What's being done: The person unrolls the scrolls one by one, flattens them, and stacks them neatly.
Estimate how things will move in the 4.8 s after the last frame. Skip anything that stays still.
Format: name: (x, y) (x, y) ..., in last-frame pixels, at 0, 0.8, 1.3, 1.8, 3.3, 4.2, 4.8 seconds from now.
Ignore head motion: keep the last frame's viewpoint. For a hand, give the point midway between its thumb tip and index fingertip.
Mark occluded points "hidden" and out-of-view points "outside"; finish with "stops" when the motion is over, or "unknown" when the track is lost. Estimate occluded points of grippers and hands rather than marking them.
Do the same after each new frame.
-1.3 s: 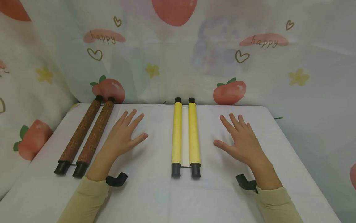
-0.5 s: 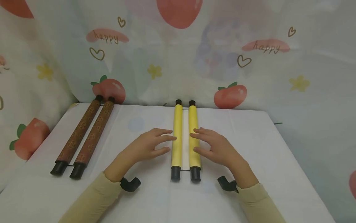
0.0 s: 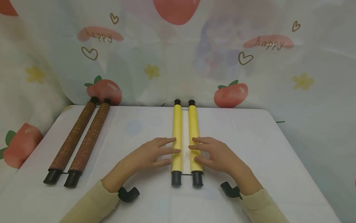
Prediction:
left hand: (182, 157) (184, 162) (183, 163) (182, 162) (177, 162) (176, 161) (173, 159)
right hand: (198, 154) (200, 160) (201, 162) (201, 162) (205, 162) (208, 159) (209, 159)

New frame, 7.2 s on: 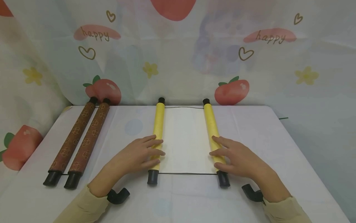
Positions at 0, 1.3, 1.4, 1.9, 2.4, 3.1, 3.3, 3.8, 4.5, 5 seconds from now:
left hand: (167, 158) (162, 155) (162, 156) (160, 154) (158, 155) (156, 155) (156, 154) (154, 155) stops
right hand: (220, 160) (223, 158) (223, 159) (227, 158) (228, 158) (230, 157) (230, 158) (232, 157) (232, 158) (234, 158)

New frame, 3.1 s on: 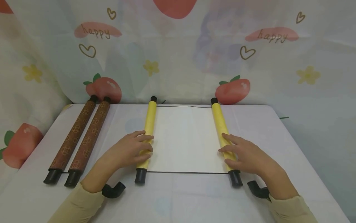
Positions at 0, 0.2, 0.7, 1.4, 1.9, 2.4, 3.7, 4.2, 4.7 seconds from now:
left hand: (157, 154) (156, 153) (155, 154) (154, 155) (153, 155) (152, 156) (149, 156) (146, 155) (144, 155)
right hand: (231, 157) (231, 157) (232, 156) (232, 157) (235, 158) (233, 160) (237, 158) stops

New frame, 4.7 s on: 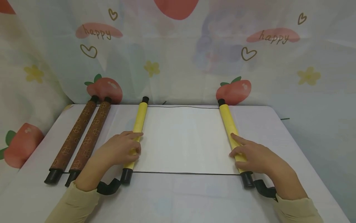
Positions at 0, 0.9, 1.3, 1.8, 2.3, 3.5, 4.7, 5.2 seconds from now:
left hand: (145, 156) (143, 155) (141, 155) (139, 154) (140, 156) (134, 154) (131, 156) (130, 157)
right hand: (239, 161) (241, 159) (239, 160) (243, 157) (243, 157) (248, 158) (253, 157) (260, 157)

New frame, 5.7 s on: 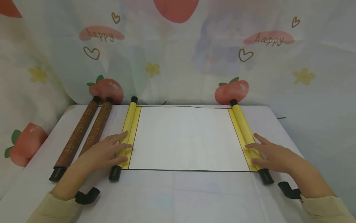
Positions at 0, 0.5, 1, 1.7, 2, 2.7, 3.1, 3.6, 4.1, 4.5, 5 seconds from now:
brown patterned scroll: (86, 135) (86, 135) (86, 135) (86, 135) (85, 135) (88, 131) (100, 125) (129, 122) (156, 122) (172, 121) (179, 123)
left hand: (136, 153) (113, 149) (86, 141) (78, 138) (83, 137) (90, 133) (101, 126) (130, 124) (157, 124) (173, 124) (181, 125)
right hand: (253, 155) (214, 143) (153, 138) (98, 137) (93, 136) (94, 132) (106, 127) (136, 125) (164, 126) (180, 127) (188, 129)

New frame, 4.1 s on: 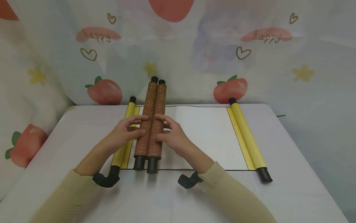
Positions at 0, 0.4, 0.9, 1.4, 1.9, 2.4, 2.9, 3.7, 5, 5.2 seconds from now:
brown patterned scroll: (152, 122) (168, 120) (176, 122) (175, 125) (174, 126) (175, 126) stops
left hand: (154, 124) (170, 123) (178, 125) (178, 130) (177, 130) (177, 131) (177, 131) (176, 130) stops
right hand: (161, 126) (177, 126) (185, 128) (187, 132) (186, 131) (186, 131) (186, 131) (187, 131) (191, 129) (190, 129)

